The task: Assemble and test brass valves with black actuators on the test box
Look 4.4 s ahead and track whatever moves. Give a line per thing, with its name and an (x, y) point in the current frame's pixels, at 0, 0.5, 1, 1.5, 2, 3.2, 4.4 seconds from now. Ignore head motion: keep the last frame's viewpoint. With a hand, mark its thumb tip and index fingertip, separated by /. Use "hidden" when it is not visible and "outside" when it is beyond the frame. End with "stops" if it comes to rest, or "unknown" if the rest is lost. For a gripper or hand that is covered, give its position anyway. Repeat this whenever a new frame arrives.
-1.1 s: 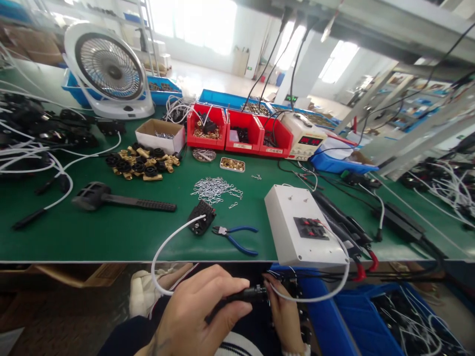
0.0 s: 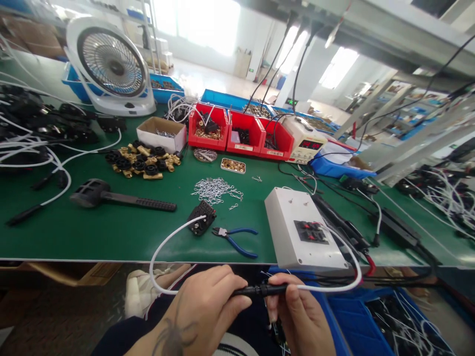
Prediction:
black actuator with white cable: (200, 219) (204, 213) (211, 249) (221, 270) (215, 255) (195, 238) (197, 225)
brass valve with black collar: hidden hidden hidden hidden hidden (224, 249) (213, 266)
white test lead with black connector: (334, 289) (280, 269) stops
left hand: (248, 292)/(248, 288) (208, 217)/(198, 201) (216, 276)/(203, 221) (223, 310)/(210, 237) (208, 248)/(211, 256) (217, 257)/(223, 231) (186, 224)/(195, 200)
right hand: (285, 283)/(263, 284) (313, 218)/(308, 207) (292, 199)/(288, 202) (245, 316)/(248, 227) (208, 280)/(217, 234) (232, 256)/(223, 226) (224, 269)/(215, 247)

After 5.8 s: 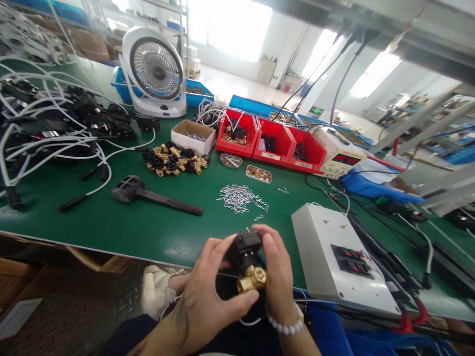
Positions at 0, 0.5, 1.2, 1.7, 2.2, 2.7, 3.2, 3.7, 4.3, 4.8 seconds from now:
black actuator with white cable: (244, 248) (233, 240) (234, 241) (240, 247) (236, 247) (231, 238) stops
brass valve with black collar: (252, 278) (239, 261) (242, 271) (249, 283) (244, 275) (234, 260) stops
blue-handled cutting pliers: (280, 250) (280, 250) (280, 250) (272, 254) (266, 257) (263, 259) (268, 255) (276, 249) (379, 234) (263, 252)
small metal retaining clip: hidden hidden (255, 243) (243, 254) (237, 255) (234, 242) (232, 242) (232, 242) (234, 243) hidden
left hand: (246, 286)/(241, 239) (235, 267)/(227, 228) (238, 276)/(229, 228) (243, 287)/(237, 232) (239, 281)/(237, 232) (233, 265)/(229, 224) (230, 270)/(229, 227) (230, 270)/(230, 225) stops
right hand: (267, 231)/(254, 227) (235, 215)/(238, 212) (263, 235)/(253, 233) (251, 250)/(242, 263) (249, 247)/(240, 245) (260, 285)/(262, 241) unknown

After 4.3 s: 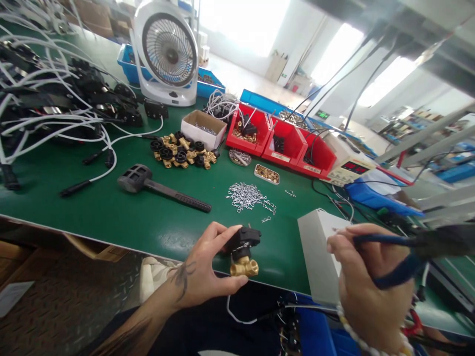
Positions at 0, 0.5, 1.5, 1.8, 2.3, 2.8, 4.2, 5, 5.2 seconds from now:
brass valve with black collar: (244, 267) (243, 267) (245, 267) (246, 267) (246, 268) (248, 269) (252, 269) (255, 269) (256, 269)
blue-handled cutting pliers: (407, 253) (273, 257) (362, 258) (403, 269) (277, 262) (378, 254) (272, 280) (280, 264) (381, 272)
left hand: (239, 275)/(244, 228) (239, 276)/(245, 229) (241, 276)/(247, 228) (242, 276)/(248, 229) (241, 278)/(249, 229) (242, 277)/(250, 230) (249, 278)/(245, 256) stops
right hand: (317, 238)/(321, 233) (292, 251)/(286, 247) (317, 242)/(320, 245) (324, 241)/(327, 241) (294, 258)/(285, 258) (321, 243)/(321, 240) (258, 275)/(247, 251) (300, 261)/(291, 262) (325, 251)/(325, 248)

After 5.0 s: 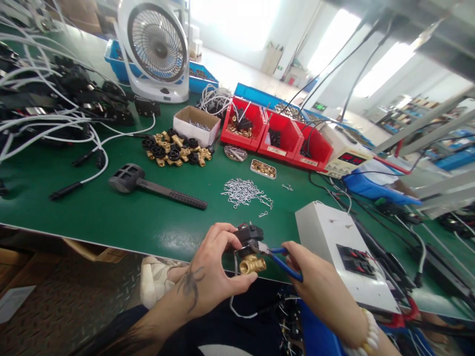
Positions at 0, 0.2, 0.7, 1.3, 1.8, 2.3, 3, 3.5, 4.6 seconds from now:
blue-handled cutting pliers: (278, 258) (380, 262) (281, 260) (282, 260) (308, 262) (285, 257) (299, 266) (286, 263) (295, 261)
right hand: (298, 255)/(289, 255) (323, 243)/(323, 240) (307, 258)/(292, 259) (313, 258)/(298, 256) (310, 252)/(298, 248) (305, 256)/(295, 255) (283, 255)/(276, 242) (308, 258)/(297, 256) (310, 256)/(299, 254)

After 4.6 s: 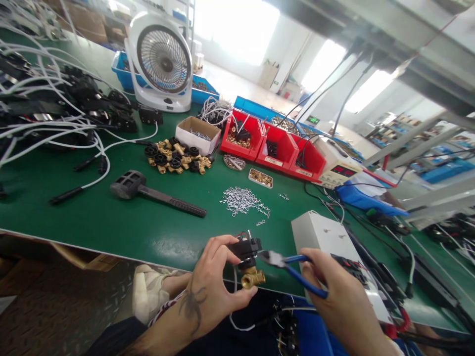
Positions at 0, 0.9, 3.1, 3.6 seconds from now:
black actuator with white cable: (246, 248) (245, 249) (270, 244) (314, 271)
brass valve with black collar: (252, 278) (252, 278) (275, 279) (320, 327)
blue-handled cutting pliers: (290, 268) (274, 269) (309, 263) (309, 263)
left hand: (244, 279)/(238, 265) (244, 280)/(238, 266) (273, 291)/(272, 258) (296, 290)/(314, 304)
right hand: (304, 263)/(294, 261) (299, 267)/(285, 266) unknown

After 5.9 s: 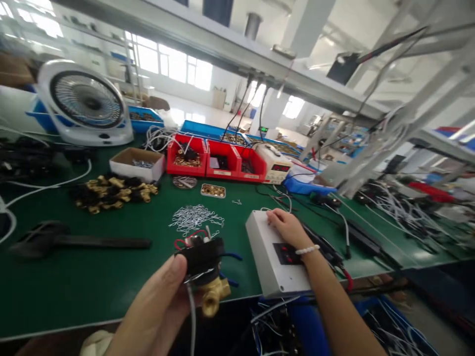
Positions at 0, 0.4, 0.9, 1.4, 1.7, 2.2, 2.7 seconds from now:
brass valve with black collar: (215, 295) (212, 295) (211, 298) (209, 300) (209, 301) (195, 298) (186, 303)
left hand: (186, 253)/(202, 246) (184, 250)/(199, 242) (186, 250)/(201, 242) (183, 251)/(202, 242) (180, 252)/(201, 243) (178, 249)/(197, 244) (171, 252)/(196, 254)

